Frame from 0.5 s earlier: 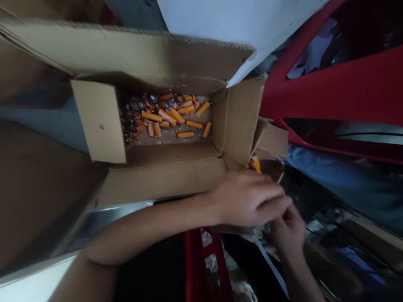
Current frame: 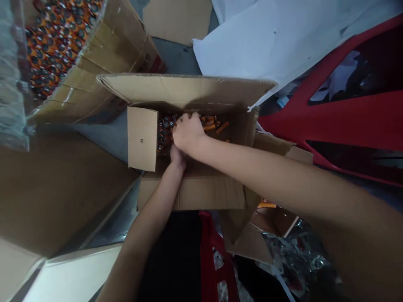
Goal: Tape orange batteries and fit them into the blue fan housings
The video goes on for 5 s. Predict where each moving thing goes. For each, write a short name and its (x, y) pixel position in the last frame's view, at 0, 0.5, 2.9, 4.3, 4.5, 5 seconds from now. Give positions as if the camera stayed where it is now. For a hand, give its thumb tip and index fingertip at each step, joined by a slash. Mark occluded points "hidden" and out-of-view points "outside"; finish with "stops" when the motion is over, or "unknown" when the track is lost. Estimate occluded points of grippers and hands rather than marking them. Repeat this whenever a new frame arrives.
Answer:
large bunch of orange batteries: (198, 130) (189, 143) (321, 223) hidden hidden hidden
handful of orange batteries: hidden hidden (202, 132) (188, 130) stops
handful of orange batteries: hidden hidden (233, 148) (214, 140) (216, 146) (221, 153)
right hand: (178, 129)/(175, 128) (184, 139)/(185, 135) (338, 222)/(297, 217) (208, 140)/(203, 137) (214, 156)/(209, 145) (218, 156)/(219, 157)

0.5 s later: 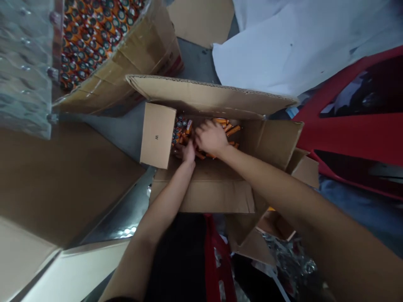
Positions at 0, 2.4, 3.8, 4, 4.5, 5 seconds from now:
large bunch of orange batteries: (200, 143) (335, 225) hidden hidden hidden hidden
handful of orange batteries: hidden (222, 133) (200, 129) (201, 131) (202, 131) (202, 138)
handful of orange batteries: hidden (249, 150) (222, 141) (224, 147) (228, 154) (229, 154)
left hand: (192, 138)/(181, 139) (339, 226)/(336, 213) (206, 150)/(207, 130) (205, 145)/(208, 130) (207, 142)/(207, 130) (204, 142)/(207, 130)
right hand: (197, 138)/(197, 134) (347, 225)/(306, 219) (218, 140)/(213, 137) (223, 157)/(218, 145) (227, 157)/(227, 158) (223, 158)/(223, 156)

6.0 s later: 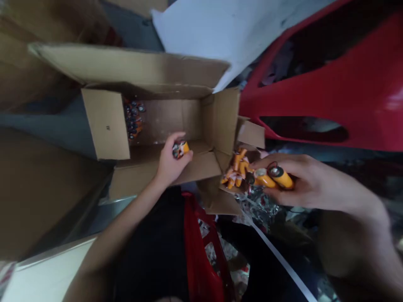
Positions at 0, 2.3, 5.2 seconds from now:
small cardboard box of orange batteries: (239, 169) (235, 174) outside
left hand: (188, 153)/(186, 139) (223, 188)/(221, 183) unknown
right hand: (258, 182)/(248, 167) (258, 169)/(251, 161) outside

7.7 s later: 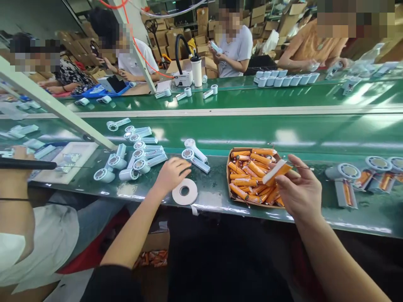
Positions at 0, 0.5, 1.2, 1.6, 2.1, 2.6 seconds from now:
white tape roll: (184, 192) (184, 192) (184, 192) (184, 192) (184, 191) (188, 178)
orange battery: (277, 173) (298, 149) (240, 149) (251, 141) (266, 132) (266, 132)
blue fan housing: (195, 149) (221, 134) (234, 144) (236, 135) (257, 132) (257, 132)
left hand: (187, 169)/(191, 168) (213, 135)/(216, 139) (233, 134)/(234, 136) (230, 129)/(230, 125) (181, 201)/(187, 197) (189, 188)/(191, 183)
right hand: (275, 171)/(286, 153) (284, 136)/(298, 129) (235, 144)/(236, 140) (236, 136)/(241, 135) (239, 172)/(223, 169) (233, 207)/(230, 196)

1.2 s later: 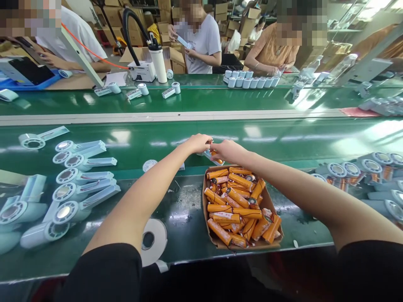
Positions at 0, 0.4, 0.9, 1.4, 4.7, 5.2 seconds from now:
white tape roll: (150, 241) (150, 241) (149, 241) (148, 231) hidden hidden
orange battery: (216, 156) (238, 152) (283, 145) stops
blue fan housing: (210, 154) (210, 146) (273, 145) stops
orange battery: hidden hidden hidden hidden (286, 206) (288, 197)
left hand: (208, 148)/(209, 149) (204, 144)/(204, 138) (143, 259)/(152, 252) (152, 248)/(151, 248) unknown
right hand: (211, 159)/(211, 153) (212, 149)/(216, 148) (221, 246)/(198, 218) (216, 266)/(210, 246) (293, 208)/(283, 190) (298, 201)/(288, 182)

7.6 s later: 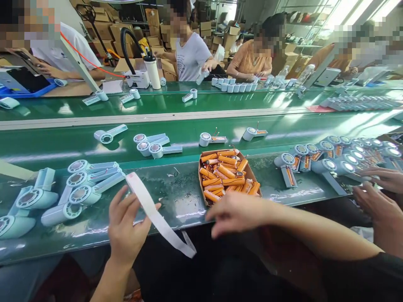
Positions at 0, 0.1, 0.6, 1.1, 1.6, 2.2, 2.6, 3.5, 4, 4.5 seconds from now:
white tape roll: (142, 195) (150, 193) (173, 198) (173, 198) (173, 198) (173, 198) (173, 198) (165, 215) (180, 194) (197, 200)
bunch of three blue fan housings: (154, 145) (154, 145) (154, 145) (159, 143) (157, 150) (133, 180) (139, 181) (140, 178) stops
blue fan housing: (110, 134) (110, 134) (110, 134) (110, 134) (110, 134) (110, 134) (125, 136) (154, 159) stops
left hand: (151, 202)/(149, 197) (159, 203)/(159, 197) (169, 163)/(166, 153) (168, 158)/(167, 147) (170, 165)/(167, 153) (149, 200)/(145, 184) (155, 208)/(151, 189) (171, 233)/(169, 217) (174, 209)/(183, 199) (183, 208)/(199, 203)
right hand: (208, 229)/(206, 227) (219, 169)/(214, 168) (207, 152)/(204, 153) (178, 158)/(166, 137) (175, 162)/(158, 146) (139, 160)/(139, 159) (134, 140)/(130, 137) (191, 267)/(184, 250) (217, 169)/(214, 163) unknown

